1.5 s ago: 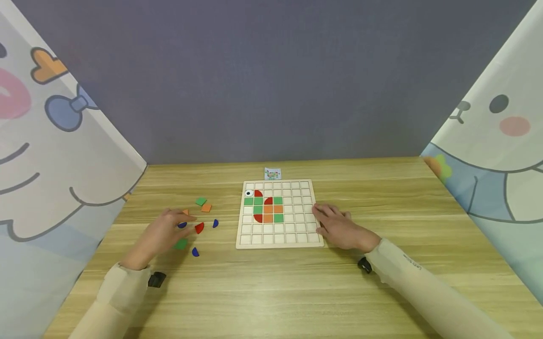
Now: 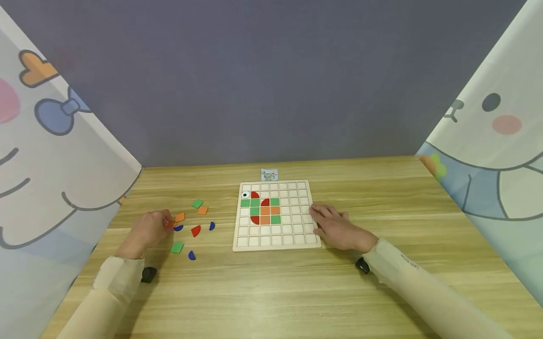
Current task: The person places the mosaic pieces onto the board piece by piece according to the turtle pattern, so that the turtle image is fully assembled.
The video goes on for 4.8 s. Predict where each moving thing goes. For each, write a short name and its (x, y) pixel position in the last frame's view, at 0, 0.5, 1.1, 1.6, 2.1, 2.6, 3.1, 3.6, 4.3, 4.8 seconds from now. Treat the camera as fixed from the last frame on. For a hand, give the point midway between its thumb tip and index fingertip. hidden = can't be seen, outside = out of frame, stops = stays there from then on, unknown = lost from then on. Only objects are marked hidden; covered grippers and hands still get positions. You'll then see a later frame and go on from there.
orange square tile: (169, 225) (173, 212) (188, 207) (206, 207) (247, 204) (285, 204) (287, 203) (290, 201) (288, 201) (284, 201)
left hand: (164, 231) (171, 219) (185, 216) (200, 214) (244, 211) (283, 210) (283, 203) (286, 203) (280, 202) (275, 204)

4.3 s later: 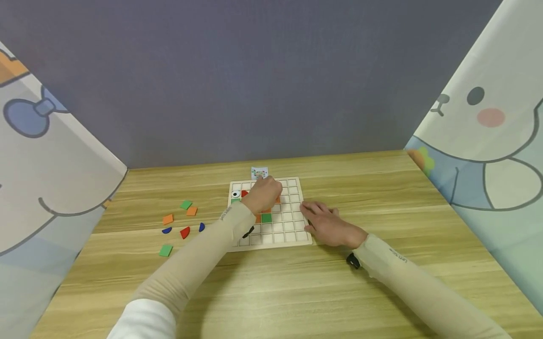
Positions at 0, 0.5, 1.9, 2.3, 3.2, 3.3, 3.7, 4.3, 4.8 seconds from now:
green square tile: (186, 204) (186, 204) (185, 206) (187, 206) (191, 196) (202, 195) (241, 194) (276, 211) (278, 209)
left hand: (270, 200) (265, 203) (180, 213) (183, 213) (191, 201) (200, 200) (240, 201) (275, 215) (278, 213)

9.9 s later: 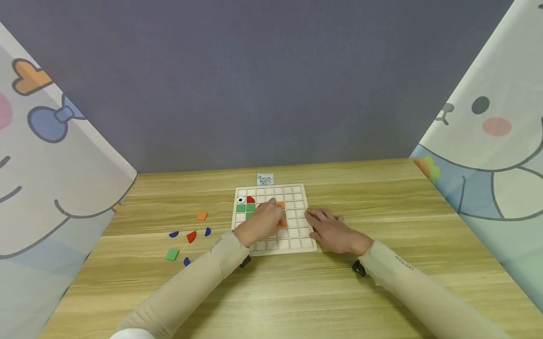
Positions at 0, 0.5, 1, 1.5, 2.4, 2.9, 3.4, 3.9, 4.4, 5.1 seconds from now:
red quarter-circle tile: (192, 236) (192, 236) (192, 236) (192, 235) (196, 235) (207, 227) (257, 206) (283, 206) (290, 205) (291, 205)
left hand: (281, 230) (251, 228) (187, 241) (192, 236) (191, 242) (203, 234) (256, 213) (279, 211) (286, 206) (283, 206)

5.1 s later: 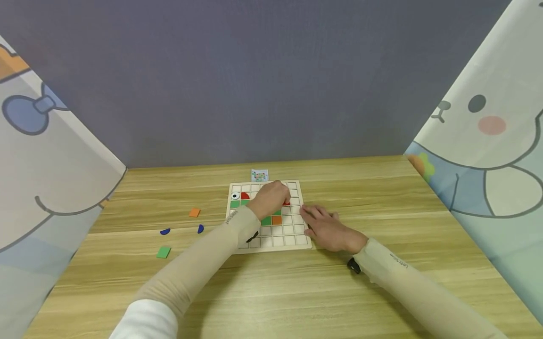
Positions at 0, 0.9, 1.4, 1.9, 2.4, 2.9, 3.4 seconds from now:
left hand: (279, 203) (277, 207) (268, 207) (217, 212) (186, 225) (188, 223) (191, 222)

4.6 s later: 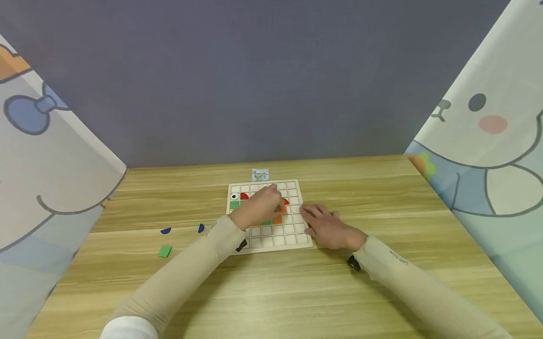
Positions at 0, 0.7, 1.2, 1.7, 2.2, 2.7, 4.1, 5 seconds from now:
green square tile: (165, 250) (165, 250) (165, 250) (165, 250) (165, 250) (159, 253) (250, 219) (288, 219)
left hand: (281, 217) (285, 215) (270, 220) (214, 233) (170, 257) (154, 263) (247, 226) (286, 225)

